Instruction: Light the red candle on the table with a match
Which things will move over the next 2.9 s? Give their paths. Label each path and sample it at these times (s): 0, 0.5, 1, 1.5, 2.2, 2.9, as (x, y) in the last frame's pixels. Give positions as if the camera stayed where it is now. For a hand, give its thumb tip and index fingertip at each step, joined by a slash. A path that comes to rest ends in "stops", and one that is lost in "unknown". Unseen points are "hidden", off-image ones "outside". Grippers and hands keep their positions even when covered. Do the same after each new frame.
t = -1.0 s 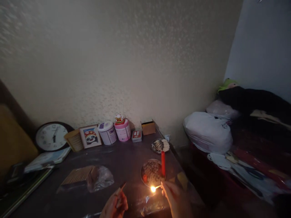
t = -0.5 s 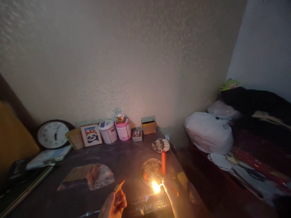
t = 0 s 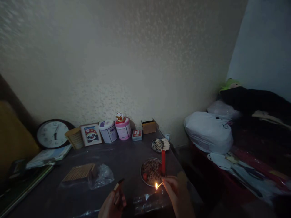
wooden matchstick: (160, 185) (159, 186) (158, 188) (157, 188) (150, 176) (148, 171)
small matchbox with dark striker: (119, 185) (119, 185) (118, 185) (118, 185) (116, 183) (113, 182)
left hand: (118, 189)/(117, 188) (115, 186)/(120, 184) (118, 188)/(120, 185) (116, 187)/(119, 185) (111, 187)/(117, 184) (112, 184)/(114, 184)
right hand: (164, 181)/(162, 182) (163, 181)/(161, 183) (162, 182)/(161, 186) (162, 182)/(161, 186) (154, 175)/(153, 178) (152, 171)/(151, 174)

